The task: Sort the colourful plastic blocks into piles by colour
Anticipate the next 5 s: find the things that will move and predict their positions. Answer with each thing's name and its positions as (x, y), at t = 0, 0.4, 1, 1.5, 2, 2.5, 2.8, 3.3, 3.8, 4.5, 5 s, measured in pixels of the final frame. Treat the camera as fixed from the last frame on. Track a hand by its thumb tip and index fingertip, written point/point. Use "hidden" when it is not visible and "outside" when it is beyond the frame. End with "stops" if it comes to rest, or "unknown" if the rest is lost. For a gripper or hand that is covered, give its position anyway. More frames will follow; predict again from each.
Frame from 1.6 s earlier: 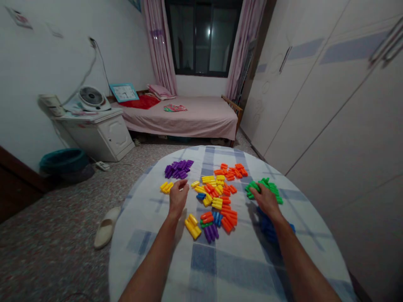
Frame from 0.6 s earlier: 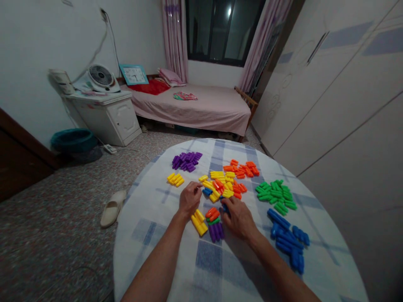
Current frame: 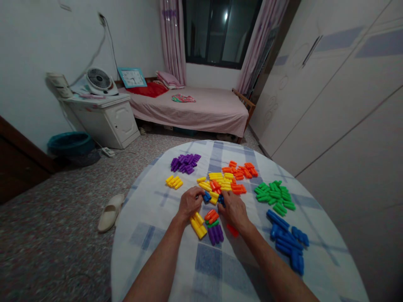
blue three-tube block: (221, 200) (263, 213) (265, 220) stops
blue two-tube block: (207, 197) (207, 197) (207, 197) (206, 202) (260, 217) (259, 215) (259, 214) stops
long yellow block: (198, 226) (198, 226) (198, 226) (198, 226) (198, 226) (198, 226) (201, 230) (201, 182) hidden hidden (171, 195)
stepped yellow block: (205, 184) (205, 184) (205, 184) (205, 184) (205, 184) (205, 184) (205, 184) (205, 184) (206, 191) (183, 186) (183, 187)
left hand: (200, 196)/(206, 195) (200, 195)/(205, 194) (200, 196)/(206, 191) (200, 195)/(205, 190) (199, 194)/(204, 191) (199, 196)/(203, 192) (205, 240)/(209, 217) (203, 185)/(204, 174) (207, 196)/(207, 187) (185, 190)/(182, 177) (218, 208)/(222, 197)
right hand: (221, 203)/(222, 196) (261, 215)/(260, 204) (237, 213)/(233, 205) (209, 202)/(209, 201) (264, 218)/(261, 212) (247, 205)/(241, 200) (244, 205)/(239, 201) (242, 207)/(237, 204) stops

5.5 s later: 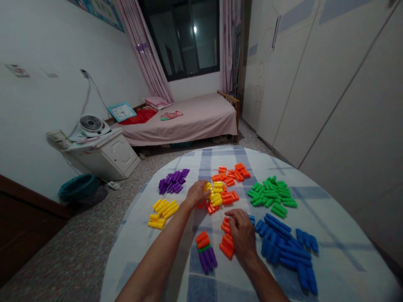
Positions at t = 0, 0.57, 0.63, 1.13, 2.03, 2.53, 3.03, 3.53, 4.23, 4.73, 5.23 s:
wide yellow block: (208, 187) (208, 188) (208, 188) (146, 208) (149, 211) (149, 211) (149, 211) hidden hidden hidden hidden
bunch of yellow blocks: (216, 199) (216, 199) (216, 199) (216, 199) (221, 207) (223, 203) (220, 202) (156, 217) (157, 225) stops
left hand: (208, 192)/(209, 184) (212, 196)/(213, 187) (210, 194)/(210, 184) (152, 206)/(150, 201) (223, 220)/(223, 195) (226, 209)/(224, 197) (223, 206)/(221, 197) (163, 215)/(160, 204) (145, 216)/(141, 208) (216, 192)/(219, 180) (222, 192)/(224, 182)

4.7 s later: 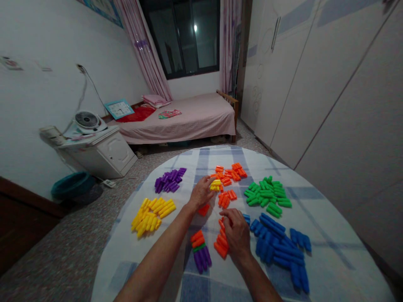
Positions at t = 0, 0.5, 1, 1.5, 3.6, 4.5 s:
short yellow block: (215, 185) (218, 186) (219, 187) (216, 186) (146, 204) (146, 204)
purple three-tube block: (202, 259) (202, 259) (202, 259) (202, 259) (202, 259) (252, 227)
left hand: (212, 191)/(216, 180) (218, 192)/(221, 181) (220, 192)/(224, 180) (217, 190)/(217, 182) (181, 205)/(185, 200) (182, 203)/(186, 200)
right hand: (227, 218)/(221, 216) (228, 218)/(221, 216) (227, 218)/(221, 217) (227, 218)/(221, 217) (215, 227)/(210, 227) (247, 227)/(245, 218)

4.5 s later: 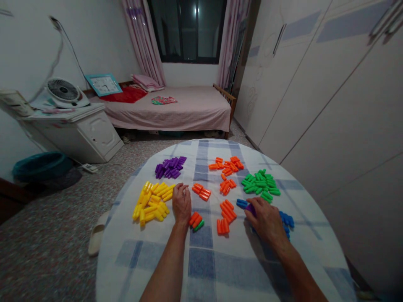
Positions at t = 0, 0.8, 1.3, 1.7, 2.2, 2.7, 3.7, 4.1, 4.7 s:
single green tube block: (199, 226) (205, 211) (254, 186) hidden hidden hidden hidden hidden hidden
short orange block: (195, 220) (195, 220) (195, 220) (195, 220) (195, 220) (209, 183) hidden hidden hidden
orange tube block: (228, 211) (228, 211) (228, 211) (227, 207) (217, 189) hidden hidden hidden hidden
small orange block: (205, 195) (205, 195) (205, 195) (205, 195) (205, 195) (211, 177) hidden hidden hidden
left hand: (187, 188)/(189, 186) (187, 187)/(190, 184) (187, 187)/(190, 184) (187, 187)/(190, 184) (186, 187)/(190, 184) (186, 187)/(190, 184) (191, 190)/(194, 188) (197, 200)/(198, 193) (203, 219)/(206, 212)
right hand: (247, 210)/(245, 203) (207, 215)/(204, 206) (250, 190)/(252, 181) (226, 233)/(221, 211) (212, 208)/(208, 192) (208, 187)/(205, 178) (212, 233)/(207, 222) (218, 229)/(213, 218) (240, 220)/(235, 203)

